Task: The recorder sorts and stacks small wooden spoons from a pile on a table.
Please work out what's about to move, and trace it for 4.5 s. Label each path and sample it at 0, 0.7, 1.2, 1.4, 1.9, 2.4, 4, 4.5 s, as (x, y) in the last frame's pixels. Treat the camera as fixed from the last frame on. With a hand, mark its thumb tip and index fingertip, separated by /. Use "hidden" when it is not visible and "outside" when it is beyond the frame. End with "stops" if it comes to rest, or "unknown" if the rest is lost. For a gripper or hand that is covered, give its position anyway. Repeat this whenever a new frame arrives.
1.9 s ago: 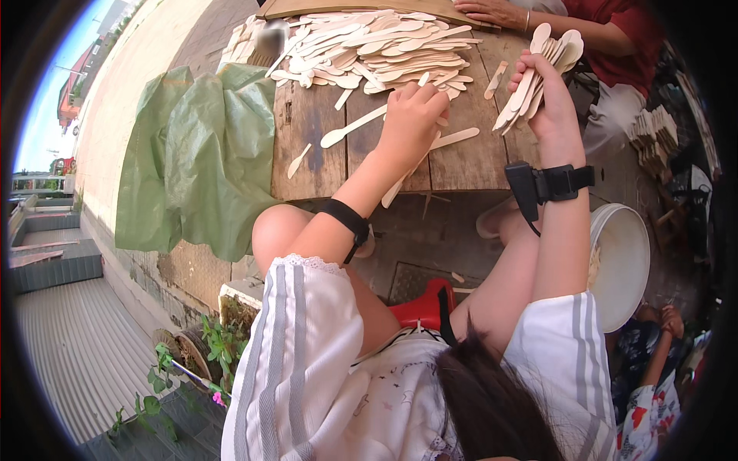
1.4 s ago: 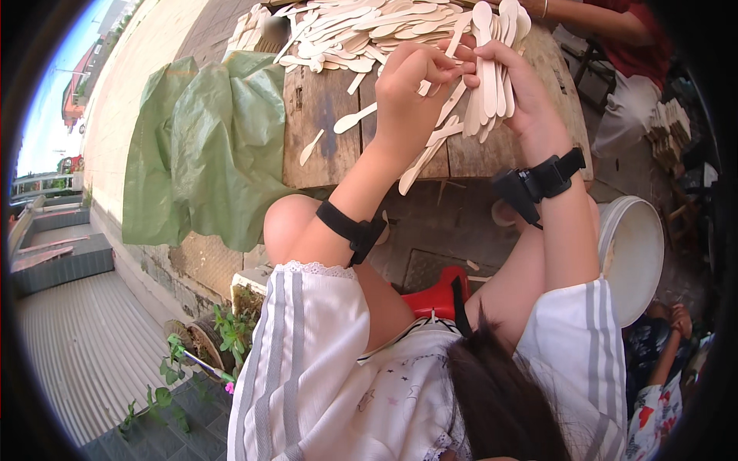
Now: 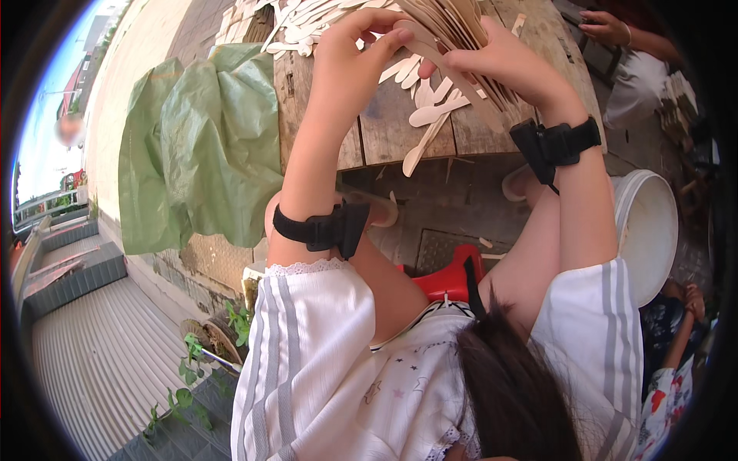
bundle of wooden spoons: (464, 44) (536, 48) (516, 45) (495, 47) (504, 46) (539, 44) (556, 39) (523, 29)
wooden spoon: hidden (431, 54) (400, 21) (449, 29) hidden hidden hidden hidden
left hand: (407, 35)/(402, 27) (408, 80)/(393, 80) (365, 48)/(362, 59) (427, 48)/(427, 60) (400, 65)/(386, 48) (451, 68)/(434, 57) (451, 14)/(463, 11) (487, 41)/(503, 40)
right hand: (444, 57)/(426, 44) (522, 5)/(516, 9) (500, 15)/(491, 19) (483, 14)/(471, 15) (492, 10)/(465, 13) (536, 10)/outside (550, 12)/(539, 6) (516, 2)/outside

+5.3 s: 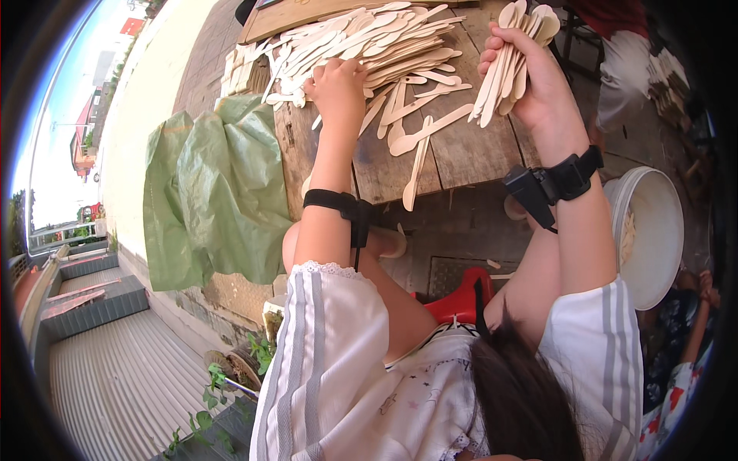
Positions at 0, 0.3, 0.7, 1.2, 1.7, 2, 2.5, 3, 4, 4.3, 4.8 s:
bundle of wooden spoons: (511, 60) (510, 46) (469, 59) (481, 64) (493, 59) (480, 65) (511, 64) (546, 48) (542, 44) (535, 43) (462, 57)
wooden spoon: (432, 128) (432, 128) (432, 128) (432, 128) (432, 128) (432, 128) (432, 132) (607, 120) hidden hidden hidden
wooden spoon: (419, 163) (419, 163) (419, 163) (419, 163) (419, 163) (419, 163) (425, 143) (591, 116) hidden hidden hidden
wooden spoon: hidden (404, 39) (446, 96) hidden hidden hidden hidden hidden hidden hidden hidden
wooden spoon: hidden (417, 86) (422, 89) (427, 92) (446, 53) (452, 66) (484, 65) hidden hidden hidden hidden
left hand: (364, 77)/(361, 68) (357, 49)/(356, 47) (402, 74)/(403, 67) (401, 95)/(398, 80) (435, 70)/(438, 76) (445, 106)/(435, 105) (411, 148)/(404, 146) (512, 121)/(497, 112) (398, 86)/(395, 77) (397, 85)/(392, 80) (416, 76)/(425, 79)
right hand: (496, 30)/(489, 29) (486, 27)/(479, 23) (445, 67)/(447, 49) (448, 50)/(456, 65) (468, 41)/(458, 37) (453, 47)/(441, 54) (489, 33)/(478, 33) (539, 19)/(531, 14) (551, 11)/(541, 8) (534, 8)/(520, 8) (433, 42)/(428, 39)

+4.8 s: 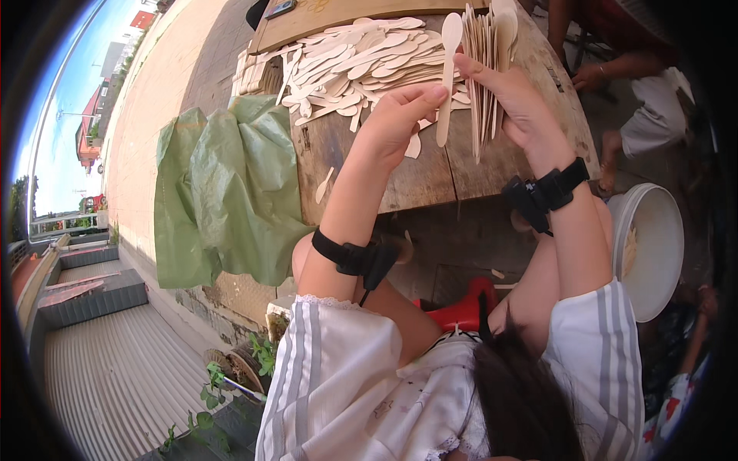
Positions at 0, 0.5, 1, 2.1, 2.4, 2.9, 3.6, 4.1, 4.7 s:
bundle of wooden spoons: (487, 75) (513, 66) (523, 67) (459, 88) (469, 79) (464, 84) (469, 84) (526, 62) (473, 87)
wooden spoon: hidden hidden hidden (440, 121) (445, 95) (443, 93) hidden hidden hidden
wooden spoon: hidden hidden hidden (428, 122) (424, 119) (430, 106) (455, 101) hidden hidden
left hand: (442, 91)/(449, 93) (401, 99)/(401, 82) (408, 87)/(408, 76) (425, 98)/(399, 108) (414, 87)/(396, 100) (409, 85)/(397, 69) (422, 91)/(404, 69) (402, 97)/(404, 84) (423, 99)/(432, 92)
right hand: (461, 59)/(454, 55) (493, 48)/(487, 37) (506, 46)/(497, 36) (438, 106)/(436, 75) (445, 90)/(449, 68) (441, 89)/(437, 74) (453, 71)/(436, 74) (516, 29)/(501, 32) (447, 99)/(453, 75)

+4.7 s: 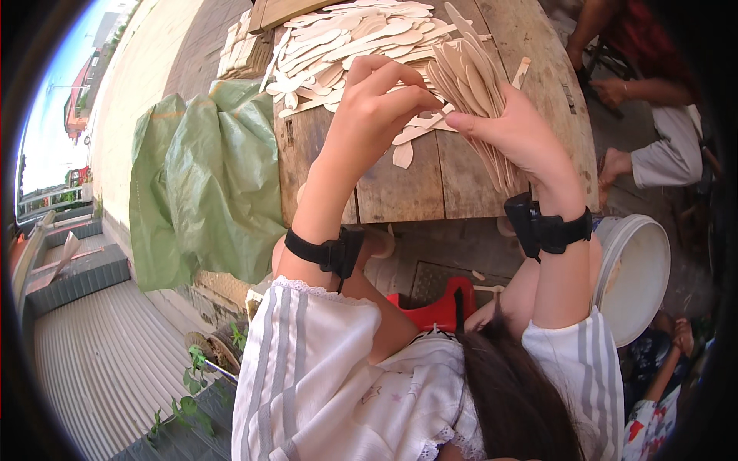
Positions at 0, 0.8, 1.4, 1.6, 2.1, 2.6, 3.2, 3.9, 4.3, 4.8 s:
bundle of wooden spoons: (480, 101) (509, 85) (472, 94) (473, 100) (520, 88) (519, 83) (513, 82) (512, 86) (506, 86) (538, 85)
wooden spoon: (464, 118) (484, 86) hidden hidden hidden hidden hidden hidden hidden hidden
wooden spoon: hidden hidden (444, 122) (447, 116) (499, 93) hidden hidden hidden hidden hidden
wooden spoon: hidden hidden hidden hidden hidden (443, 100) (490, 83) hidden hidden hidden
wooden spoon: hidden hidden hidden hidden hidden hidden (437, 123) (457, 91) (466, 102) (510, 86)
left hand: (421, 108)/(432, 103) (394, 92)/(395, 79) (434, 113)/(423, 91) (425, 81)/(409, 60) (393, 89)/(388, 81) (405, 79)/(406, 75) (419, 106)/(408, 94) (457, 106)/(453, 111) (470, 120)/(466, 123) (388, 127)/(383, 112)
right hand: (449, 115)/(459, 82) (474, 89)/(477, 79) (455, 127)/(446, 90) (442, 122)/(440, 100) (494, 88)/(490, 87) (494, 87)/(497, 64) (482, 84)/(484, 77) (484, 80)/(477, 68) (469, 85)/(466, 66) (507, 66)/(510, 59)

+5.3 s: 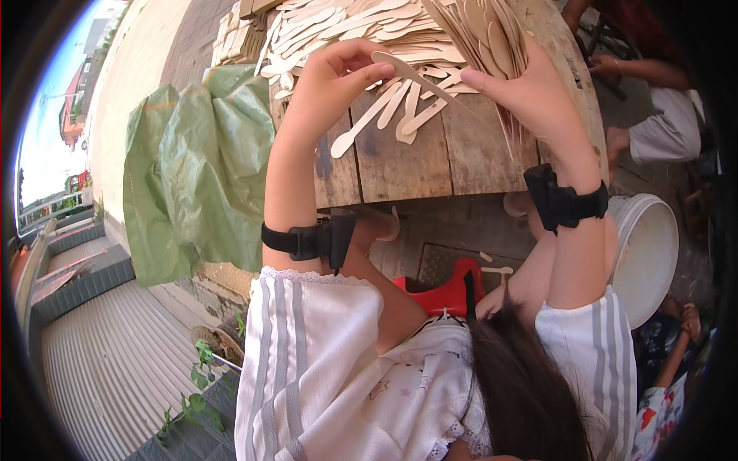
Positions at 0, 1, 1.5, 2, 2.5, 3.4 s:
bundle of wooden spoons: (494, 52) (533, 63) (572, 72) (572, 81) (578, 86) (546, 43)
wooden spoon: (364, 120) (385, 114) (361, 98) hidden hidden hidden
wooden spoon: (429, 86) (505, 78) hidden hidden hidden hidden
small bunch of wooden spoons: (417, 112) (417, 112) (417, 112) (439, 92) (439, 111) (680, 276)
left hand: (388, 73)/(389, 63) (382, 125)/(361, 122) (358, 115)/(345, 117) (435, 106)/(403, 99) (421, 124)/(413, 118) (627, 238)/(632, 232)
right hand: (466, 67)/(478, 31) (502, 41)/(496, 34) (564, 31)/(559, 28) (563, 32)/(561, 24) (575, 36)/(571, 33) (582, 29)/(568, 23)

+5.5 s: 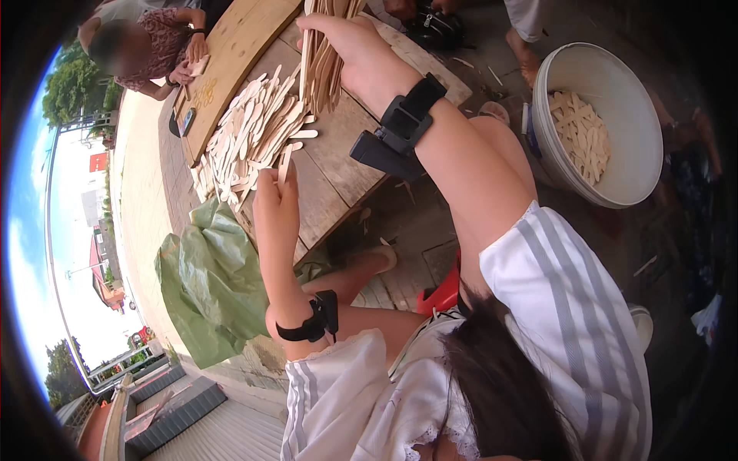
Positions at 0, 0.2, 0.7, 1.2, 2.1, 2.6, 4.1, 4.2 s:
bundle of wooden spoons: (324, 52) (346, 41) (364, 20) (302, 46) (268, 108) (269, 105) (293, 102) (291, 88)
wooden spoon: (284, 165) (629, 136) hidden hidden hidden hidden hidden hidden
wooden spoon: hidden hidden hidden hidden (258, 143) (264, 124) hidden hidden
left hand: (290, 176)/(286, 186) (546, 133)/(546, 104) (309, 168)/(282, 126) (274, 141)/(263, 130) (239, 145)/(230, 144) (237, 131)/(229, 132) (269, 139)/(240, 126) (276, 147)/(259, 133)
right hand: (309, 21)/(311, 25) outside/(338, 2) (331, 7)/(334, 6) (281, 36)/(284, 30) (257, 139)/(260, 108) (251, 120)/(260, 115) (284, 127)/(287, 109) (278, 111)/(285, 95)

